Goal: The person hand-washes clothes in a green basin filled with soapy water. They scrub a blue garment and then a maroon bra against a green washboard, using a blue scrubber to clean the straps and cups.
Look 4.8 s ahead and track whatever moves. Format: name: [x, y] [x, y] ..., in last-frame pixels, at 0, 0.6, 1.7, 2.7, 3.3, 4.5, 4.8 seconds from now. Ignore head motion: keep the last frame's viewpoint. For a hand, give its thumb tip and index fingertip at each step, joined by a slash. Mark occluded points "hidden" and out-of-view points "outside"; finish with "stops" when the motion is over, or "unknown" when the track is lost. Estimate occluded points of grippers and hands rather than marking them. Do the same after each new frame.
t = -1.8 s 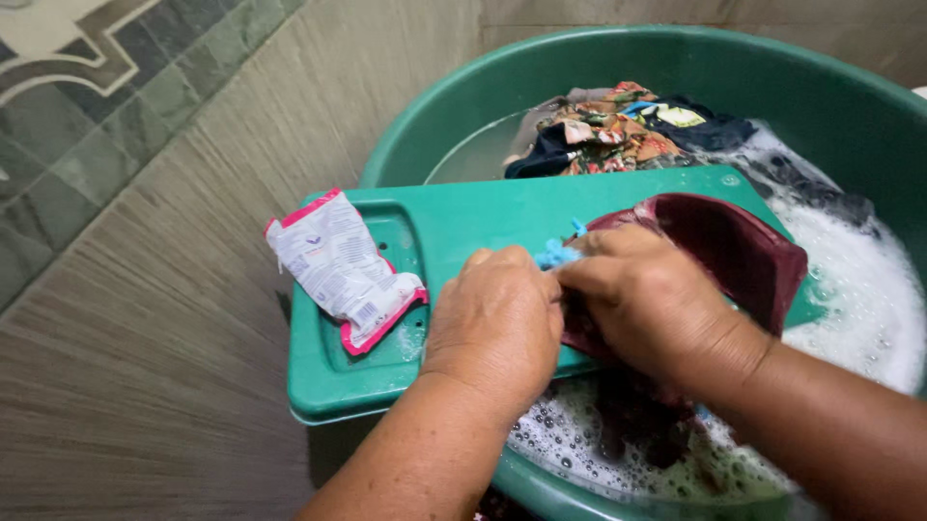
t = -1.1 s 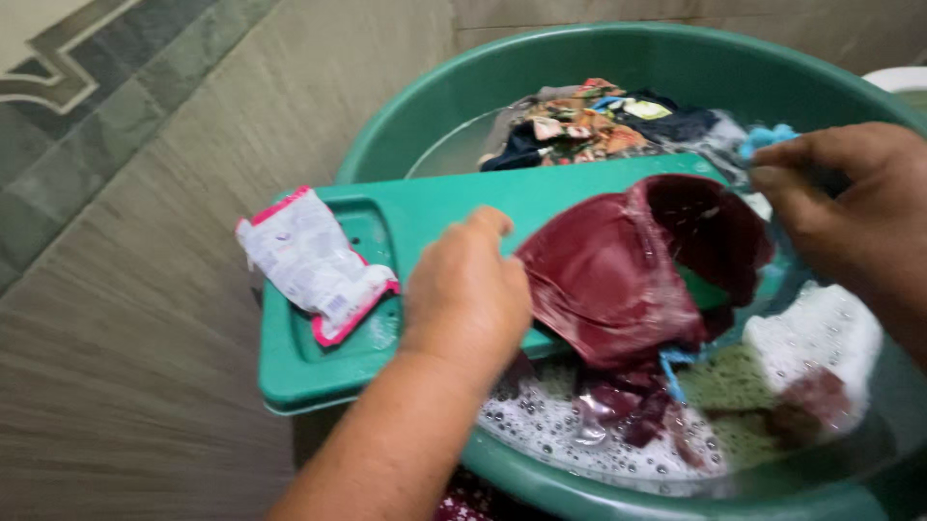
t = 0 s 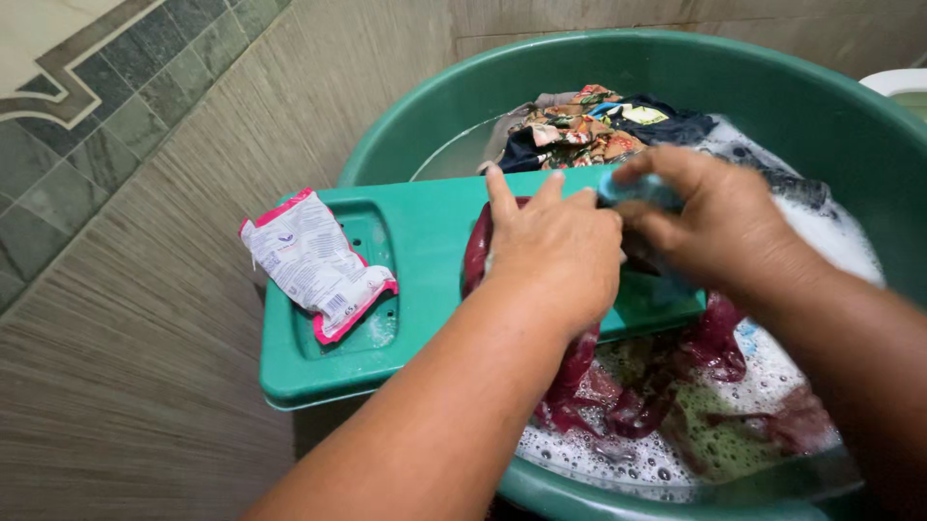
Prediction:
maroon bra: [587, 344] [583, 320] [597, 258] [600, 255] [597, 281] [646, 307] [632, 278]
blue mesh scrubber: [637, 192] [581, 202] [617, 225] [630, 233] [775, 292] [749, 318] [787, 359]
left hand: [599, 254]/[594, 240] [574, 265]/[575, 266] [580, 279]/[575, 275] [585, 283]/[578, 276] [587, 225]/[578, 187] [682, 204]/[663, 226] [664, 117]/[653, 158]
right hand: [628, 213]/[628, 177] [596, 209]/[581, 191] [642, 247]/[637, 233] [649, 250]/[647, 243] [734, 247]/[749, 245] [709, 272]/[692, 245] [736, 299]/[718, 286]

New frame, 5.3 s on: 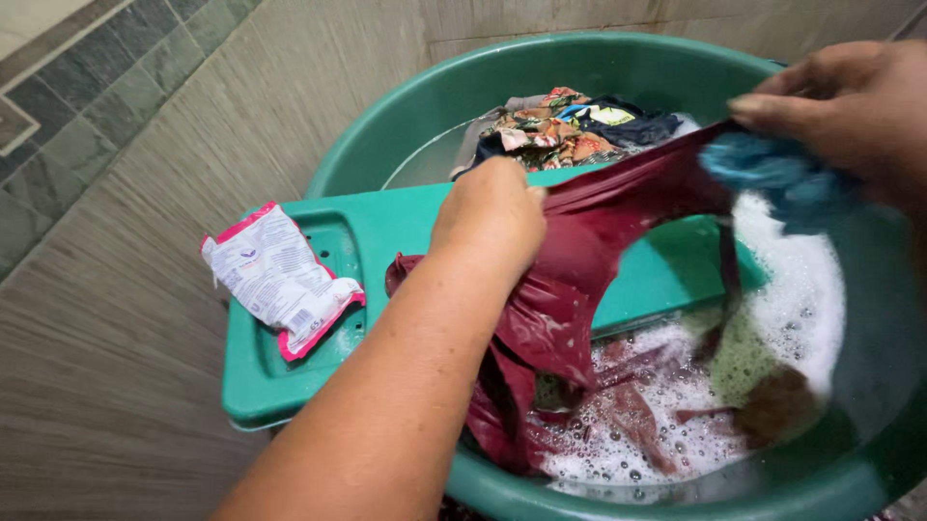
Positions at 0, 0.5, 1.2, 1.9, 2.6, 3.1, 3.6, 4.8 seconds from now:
maroon bra: [568, 282] [554, 294] [563, 319] [541, 331] [548, 341] [552, 334] [542, 321] [547, 319]
blue mesh scrubber: [775, 174] [707, 191] [637, 192] [550, 183] [580, 199] [611, 193] [627, 211] [594, 205]
left hand: [537, 191]/[520, 194] [494, 227]/[498, 221] [565, 269]/[533, 257] [544, 271]/[516, 246] [534, 282]/[511, 276] [536, 282]/[510, 274] [535, 258]/[507, 255] [489, 265]/[496, 260]
right hand: [750, 113]/[760, 120] [705, 117]/[713, 126] [635, 215]/[650, 203] [569, 209]/[565, 198] [594, 215]/[596, 215] [607, 210]/[609, 203] [652, 225]/[648, 214] [584, 209]/[596, 198]

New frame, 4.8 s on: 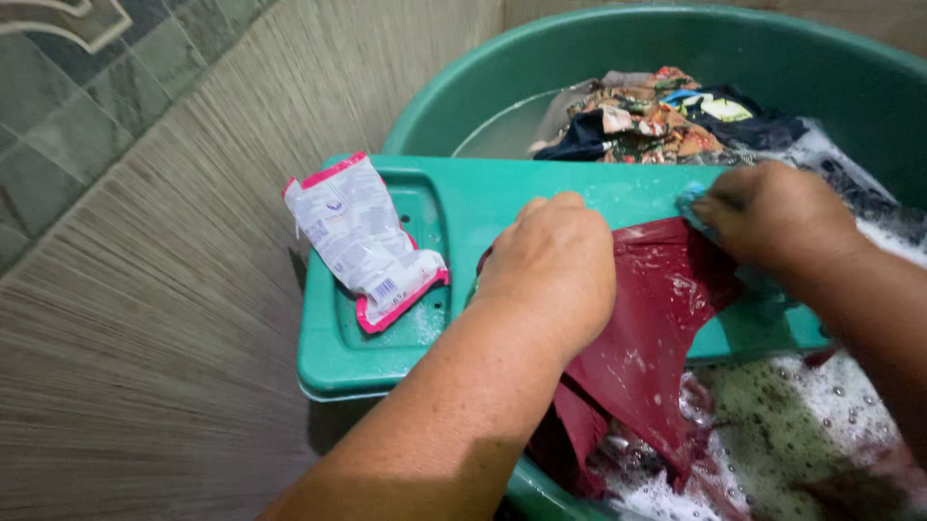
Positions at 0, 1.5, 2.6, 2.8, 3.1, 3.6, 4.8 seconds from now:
maroon bra: [637, 333] [631, 339] [618, 367] [616, 362] [617, 369] [617, 368] [576, 321]
blue mesh scrubber: [698, 207] [733, 216] [685, 219] [705, 217] [690, 225] [724, 235] [782, 430]
left hand: [580, 260]/[585, 254] [599, 241]/[604, 233] [624, 279]/[610, 268] [616, 273]/[606, 264] [625, 282]/[609, 270] [623, 277]/[605, 269] [556, 157]/[513, 123]
right hand: [685, 210]/[700, 200] [730, 207]/[741, 183] [692, 234]/[695, 222] [707, 219]/[709, 202] [698, 242]/[702, 231] [722, 245]/[730, 228] [723, 365]/[707, 337]

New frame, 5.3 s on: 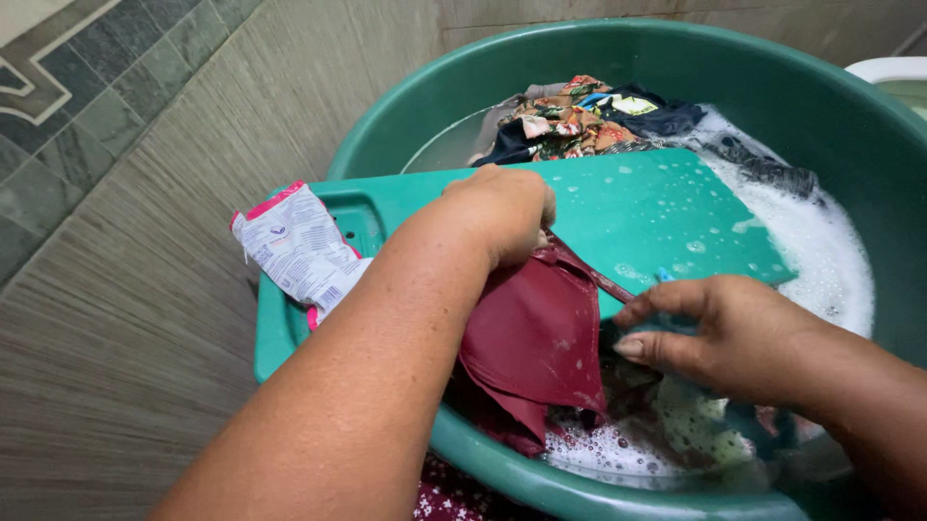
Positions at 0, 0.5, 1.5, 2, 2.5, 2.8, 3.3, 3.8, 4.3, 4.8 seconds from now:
maroon bra: [533, 326] [551, 341] [617, 346] [618, 383] [605, 393] [598, 398] [596, 402] [584, 404] [597, 403] [597, 402]
blue mesh scrubber: [710, 398] [632, 295] [787, 235] [712, 243] [561, 273] [553, 256] [580, 266] [537, 276] [570, 262] [553, 268]
left hand: [531, 250]/[543, 224] [545, 243]/[531, 234] [590, 193]/[584, 216] [521, 269]/[511, 270] [501, 302]/[511, 294] [506, 299]/[514, 294] [500, 293]/[508, 295] [502, 298]/[506, 297] stops
right hand: [623, 357]/[622, 337] [629, 361]/[617, 349] [699, 237]/[684, 223] [653, 211]/[655, 199] [545, 270]/[544, 252] [560, 270]/[558, 254] [560, 272]/[563, 262] [555, 273]/[553, 262] stops

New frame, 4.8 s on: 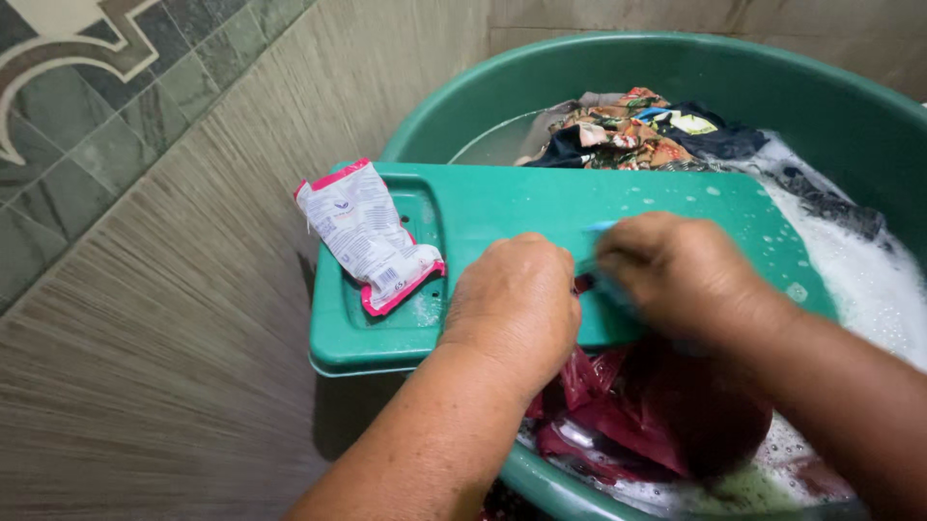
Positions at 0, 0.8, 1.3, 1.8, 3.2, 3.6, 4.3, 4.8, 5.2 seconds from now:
maroon bra: [652, 405] [650, 406] [634, 418] [641, 411] [662, 409] [693, 395] [674, 402] [663, 391] [661, 391]
blue mesh scrubber: [608, 268] [606, 267] [578, 239] [586, 239] [696, 273] [764, 273] [684, 279] [691, 263] [754, 249]
left hand: [563, 293]/[557, 290] [564, 294]/[560, 290] [568, 298]/[561, 287] [573, 300]/[566, 287] [565, 314]/[560, 301] [617, 288]/[626, 279] [633, 309]/[636, 301] [574, 352]/[550, 317] [596, 333]/[587, 312]
right hand: [605, 272]/[602, 258] [611, 264]/[609, 253] [607, 270]/[605, 264] [612, 274]/[611, 263] [695, 244]/[692, 234] [742, 222]/[744, 217] [680, 259]/[677, 247] [659, 290]/[645, 263] [712, 212]/[703, 203]

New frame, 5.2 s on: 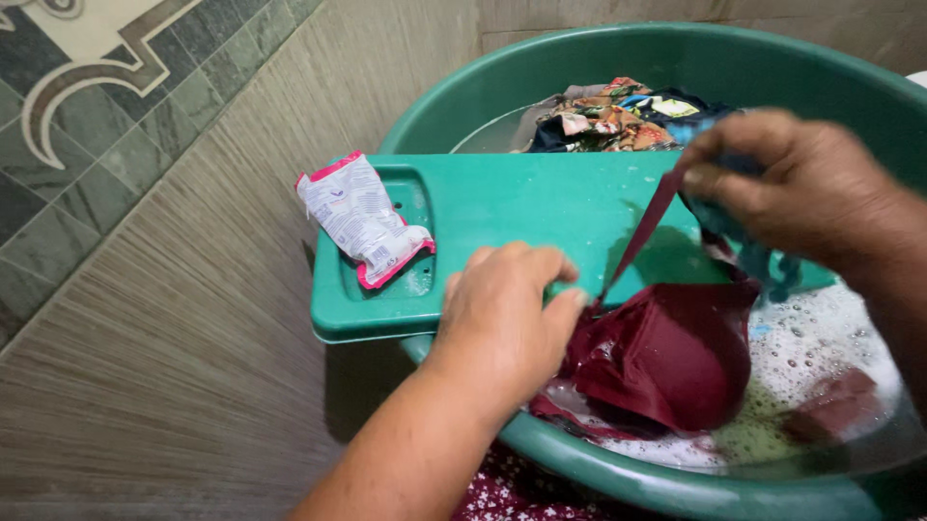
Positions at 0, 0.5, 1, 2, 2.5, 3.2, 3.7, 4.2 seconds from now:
maroon bra: [652, 359] [686, 351] [632, 356] [639, 367] [624, 384] [624, 376] [613, 394] [621, 385]
blue mesh scrubber: [731, 217] [853, 153] [778, 236] [757, 337] [580, 256] [598, 250] [565, 281] [610, 272]
left hand: [581, 301]/[572, 283] [681, 302]/[675, 299] [542, 230]/[555, 216] [548, 306]/[554, 297] [551, 314]/[546, 312] [543, 310]/[539, 308] [538, 302]/[531, 300] [531, 302]/[526, 302]
right hand: [690, 185]/[681, 178] [863, 48]/[868, 41] [734, 193]/[732, 177] [778, 394]/[749, 398] [582, 263]/[578, 250] [605, 266]/[607, 256] [578, 281]/[573, 268] [603, 271]/[595, 260]

